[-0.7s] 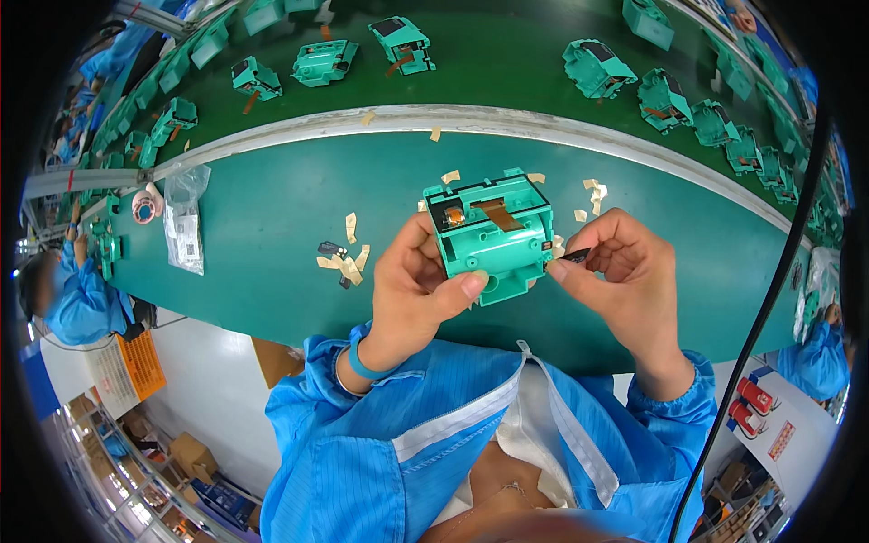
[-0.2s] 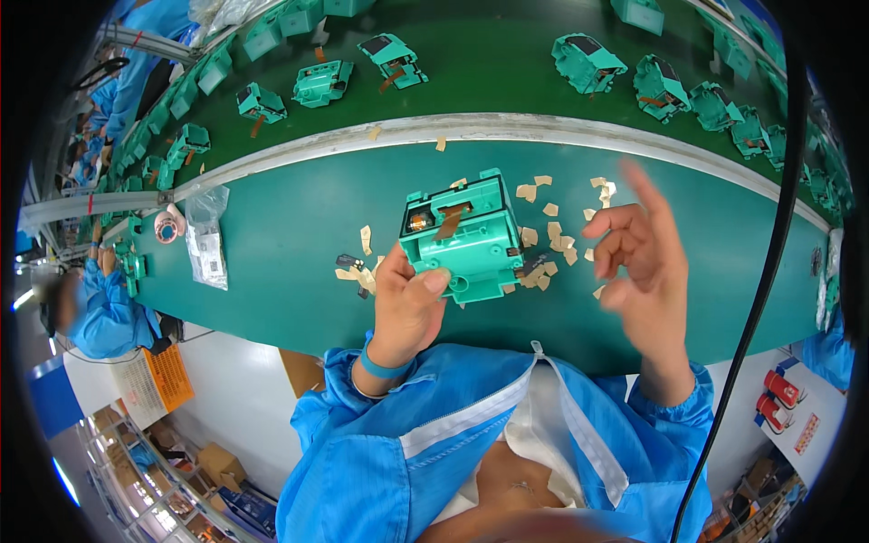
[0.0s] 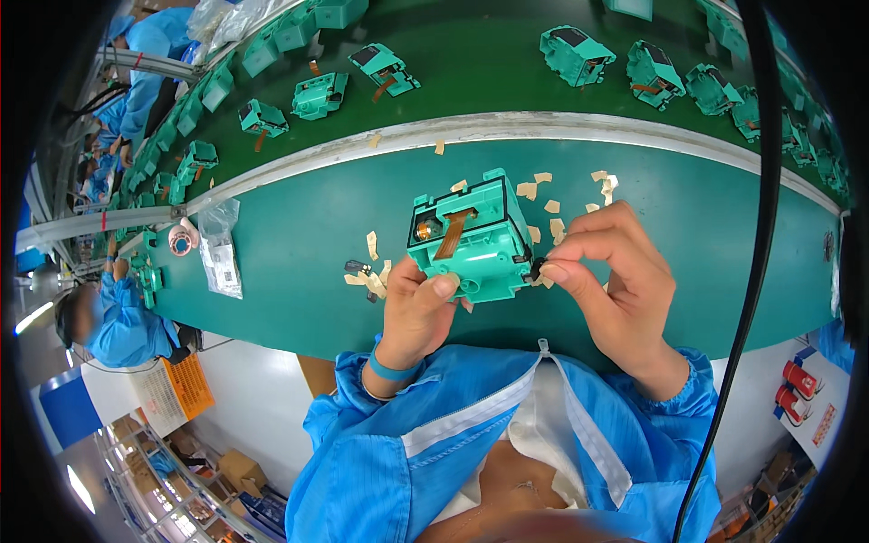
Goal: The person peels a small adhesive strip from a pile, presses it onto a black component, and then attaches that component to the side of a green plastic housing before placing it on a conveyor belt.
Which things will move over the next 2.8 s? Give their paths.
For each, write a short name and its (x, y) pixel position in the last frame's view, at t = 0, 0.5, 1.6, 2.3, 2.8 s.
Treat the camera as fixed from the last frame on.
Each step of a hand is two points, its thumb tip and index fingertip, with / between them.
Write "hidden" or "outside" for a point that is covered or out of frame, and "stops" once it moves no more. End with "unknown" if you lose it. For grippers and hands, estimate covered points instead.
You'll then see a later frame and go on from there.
green plastic housing with ribbon cable: (471, 239) (478, 244) (471, 246) (474, 236) (402, 62)
small black component: (536, 269) (522, 284) (506, 291) (500, 264) hidden
left hand: (443, 282)/(456, 243) (452, 274)/(446, 202) (443, 272)/(462, 215) (437, 255)/(465, 210) (414, 125)/(377, 114)
right hand: (547, 277)/(561, 246) (532, 266)/(544, 256) (513, 274)/(528, 261) (539, 209)/(525, 231) (565, 181)/(552, 179)

